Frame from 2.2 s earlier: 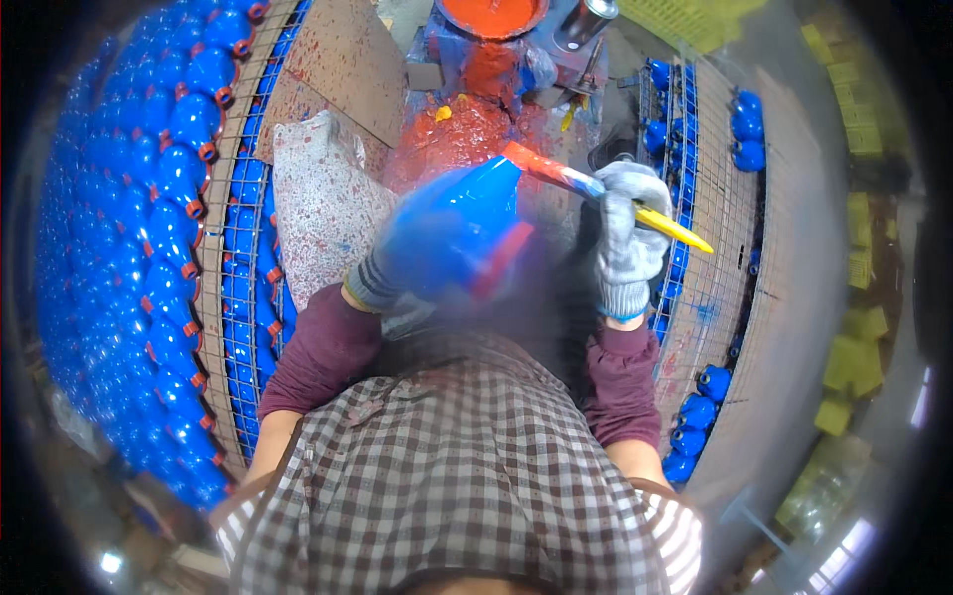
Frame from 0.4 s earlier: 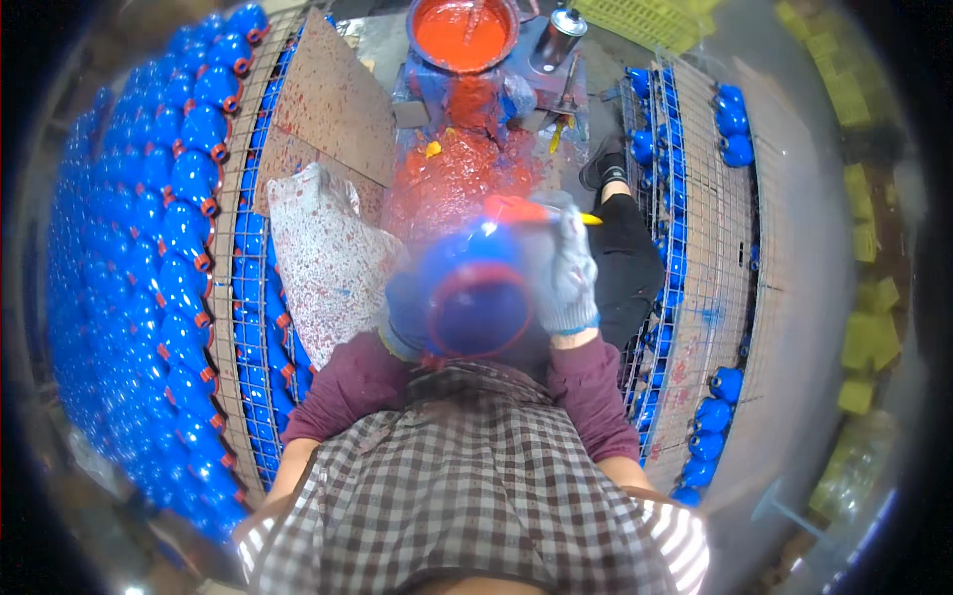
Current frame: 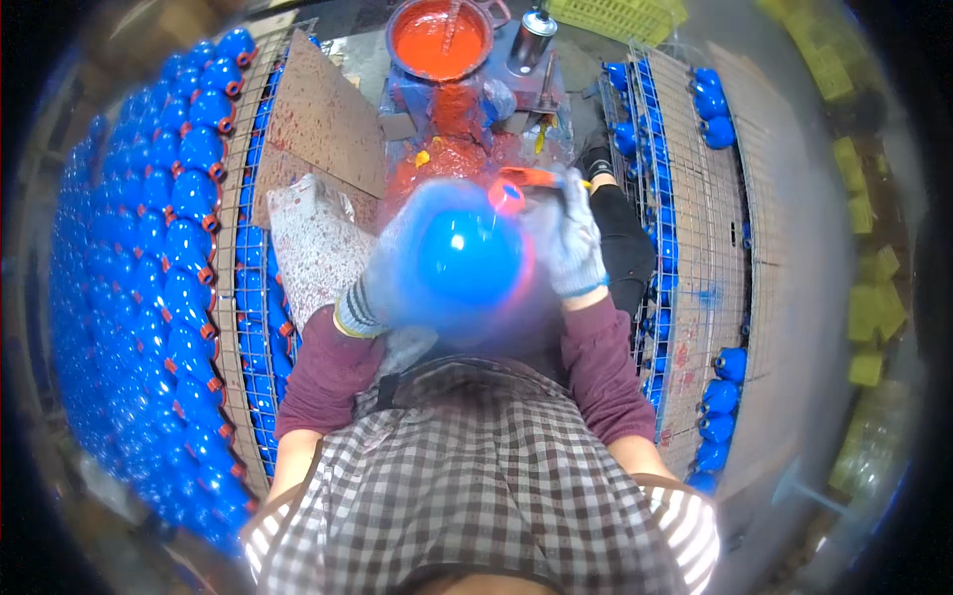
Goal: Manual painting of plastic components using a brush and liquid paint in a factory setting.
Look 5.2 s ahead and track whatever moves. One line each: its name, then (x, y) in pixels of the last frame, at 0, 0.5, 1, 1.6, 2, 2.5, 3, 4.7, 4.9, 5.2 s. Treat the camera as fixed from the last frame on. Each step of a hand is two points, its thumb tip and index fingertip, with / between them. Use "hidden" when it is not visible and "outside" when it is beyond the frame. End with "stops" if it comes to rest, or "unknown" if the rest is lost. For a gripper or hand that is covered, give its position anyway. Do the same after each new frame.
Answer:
paintbrush with yellow handle: (548, 180) (644, 254) (646, 253) (614, 39) (568, 41) (567, 31) (523, 117) (585, 37) (583, 38) (587, 29)
blue pot-shaped component with spout: (466, 256) (431, 229) (379, 194) (393, 119) (365, 128) (360, 103) (382, 111) (413, 136) (387, 135) (275, 201)
black spray can: (530, 42) (530, 42) (530, 42) (530, 42) (543, 44) (526, 82) (494, 164) (541, 64) (530, 67) hidden
left hand: (469, 301)/(471, 203) (461, 268)/(384, 192) (401, 236)/(359, 157) (361, 117)/(385, 99) (361, 131)/(371, 112) (400, 114)/(349, 85) (416, 132)/(354, 93) (432, 156)/(407, 114) (410, 148)/(379, 111) (309, 219)/(238, 190)
right hand: (577, 180)/(553, 171) (677, 261)/(632, 258) (675, 269)/(654, 244) (571, 41)/(584, 30) (520, 45)/(559, 35) (514, 77)/(550, 23) (489, 212)/(472, 140) (534, 42)/(566, 25) (533, 42)/(561, 25) (527, 40)/(548, 25)

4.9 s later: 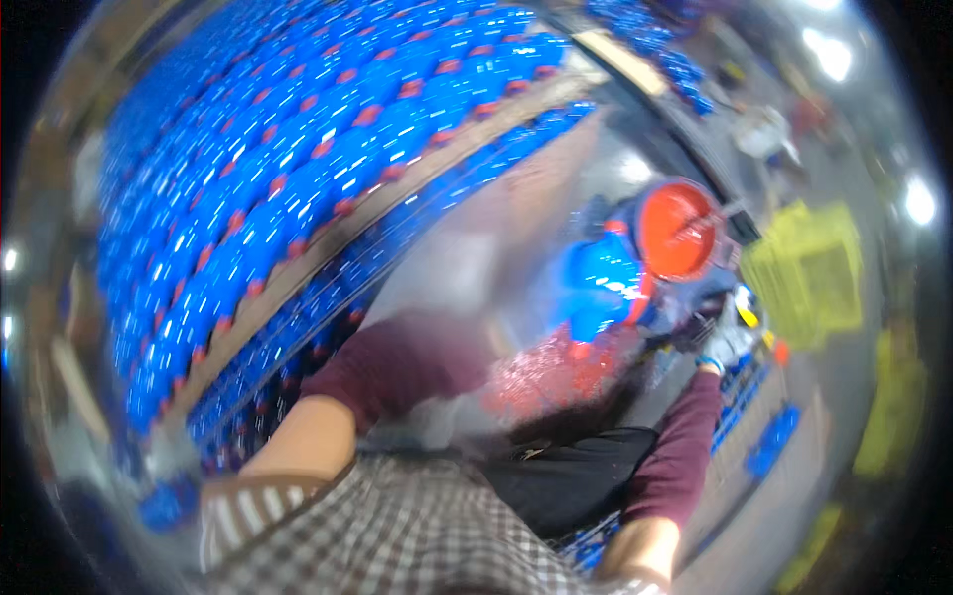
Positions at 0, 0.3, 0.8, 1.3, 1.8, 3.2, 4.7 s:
paintbrush with yellow handle: (762, 333) (772, 332) (754, 307) (747, 310) (727, 319) (710, 298) (702, 323)
blue pot-shaped component with spout: (602, 283) (507, 264) (191, 421) (181, 410) (181, 412) (181, 412) hidden
blue pot-shaped component with spout: hidden hidden (298, 464) (298, 464) (298, 464) (263, 467) (593, 271)
black spray can: (712, 315) hidden hidden hidden hidden hidden (733, 303)
left hand: (609, 317)/(614, 258) (523, 323)/(484, 205) (219, 428)/(172, 402) (199, 427)/(168, 391) (277, 441)/(269, 437) (287, 471)/(249, 460) (556, 267)/(598, 267)
right hand: (733, 301)/(760, 308) (733, 298)/(754, 302) (714, 293)/(739, 288) (705, 297)/(726, 292) (689, 317)/(700, 307) (665, 312)/(682, 297) (707, 328)/(711, 321)

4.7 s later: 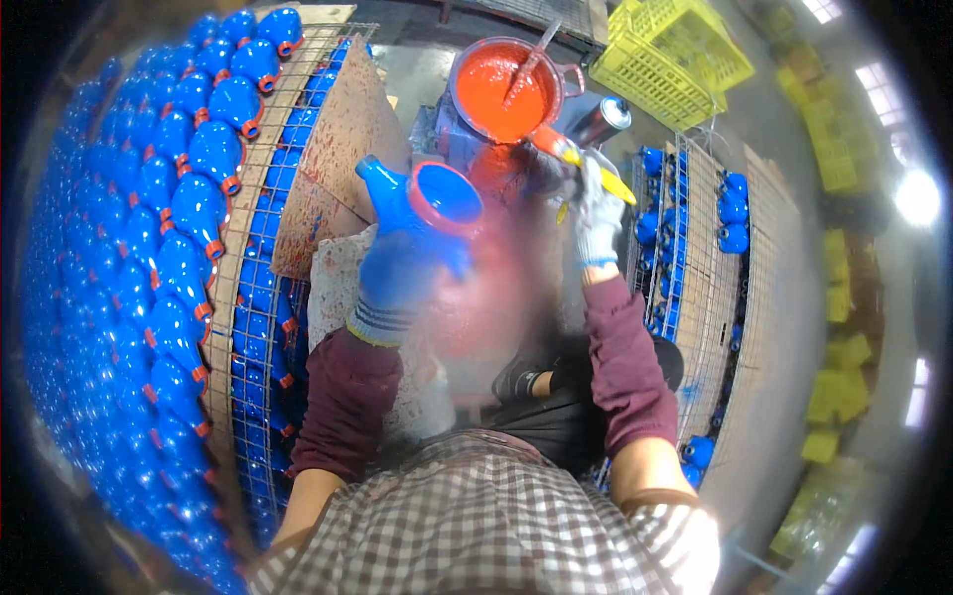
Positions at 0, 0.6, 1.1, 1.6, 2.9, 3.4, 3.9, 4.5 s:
paintbrush with yellow handle: (581, 164) (544, 144) (626, 286) (638, 353) (588, 260) (615, 314) (559, 266) (598, 281)
blue pot-shaped component with spout: (424, 213) (391, 218) (497, 337) (522, 362) (506, 372) (483, 366) (549, 422) (526, 392)
left hand: (390, 235)/(432, 199) (331, 216)/(401, 191) (506, 355)/(484, 295) (531, 373)/(509, 315) (503, 380)/(509, 329) (492, 367)/(498, 312) (555, 452)/(547, 341) (518, 403)/(549, 351)
right hand: (589, 166)/(589, 156) (549, 139)/(545, 144) (621, 277)/(630, 259) (612, 341)/(626, 329) (554, 265)/(562, 251) (619, 313)/(621, 299) (572, 313)/(550, 264) (571, 291)/(578, 277)

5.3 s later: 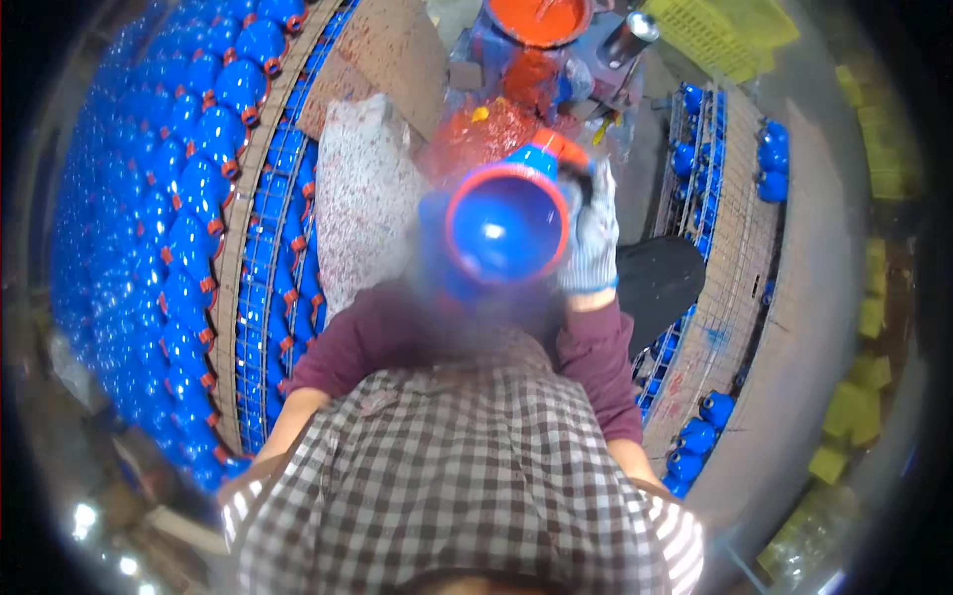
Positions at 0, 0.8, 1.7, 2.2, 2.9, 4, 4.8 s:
paintbrush with yellow handle: (573, 158) (650, 153) (629, 119) (625, 123) (674, 204) (742, 400) (586, 49)
blue pot-shaped component with spout: (499, 226) (538, 186) (248, 364) (238, 435) hidden hidden hidden
blue pot-shaped component with spout: (718, 409) (718, 409) hidden hidden hidden (712, 388) (481, 142)
left hand: (451, 240)/(501, 217) (538, 231)/(527, 135) (285, 375)/(217, 336) (258, 435)/(217, 426) (523, 261)/(505, 261) (528, 225)/(532, 225) (482, 159)/(473, 118)
right hand: (557, 199)/(594, 162) (677, 166)/(654, 155) (645, 134)/(623, 122) (654, 118)/(620, 125) (692, 219)/(674, 209) (718, 395)/(726, 394) (587, 43)/(585, 40)

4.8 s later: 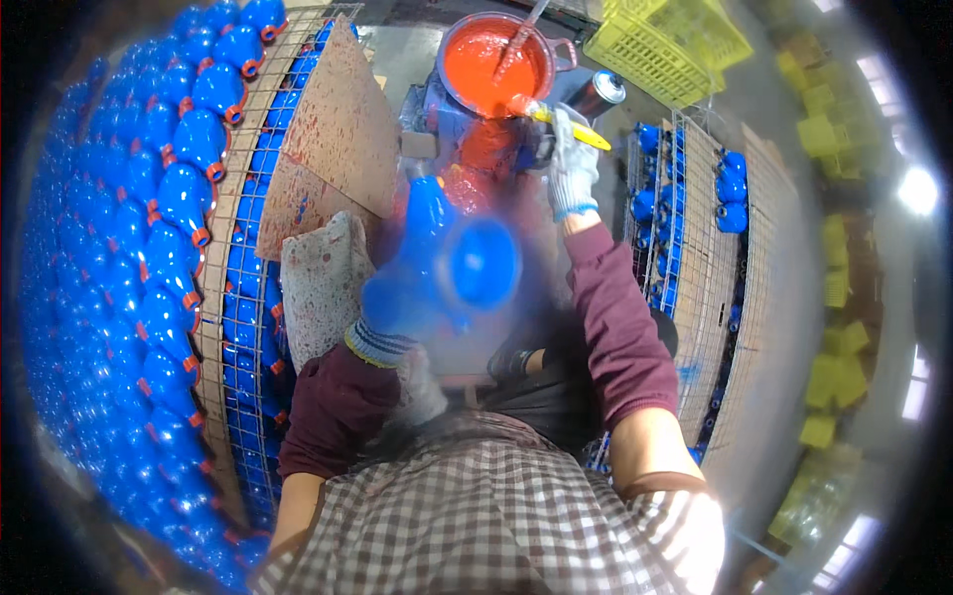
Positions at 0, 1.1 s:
paintbrush with yellow handle: (557, 122) (633, 285)
blue pot-shaped component with spout: (459, 256) (528, 363)
left hand: (464, 282)/(445, 221) (534, 381)/(532, 325)
right hand: (560, 117)/(556, 110) (603, 277)/(615, 264)

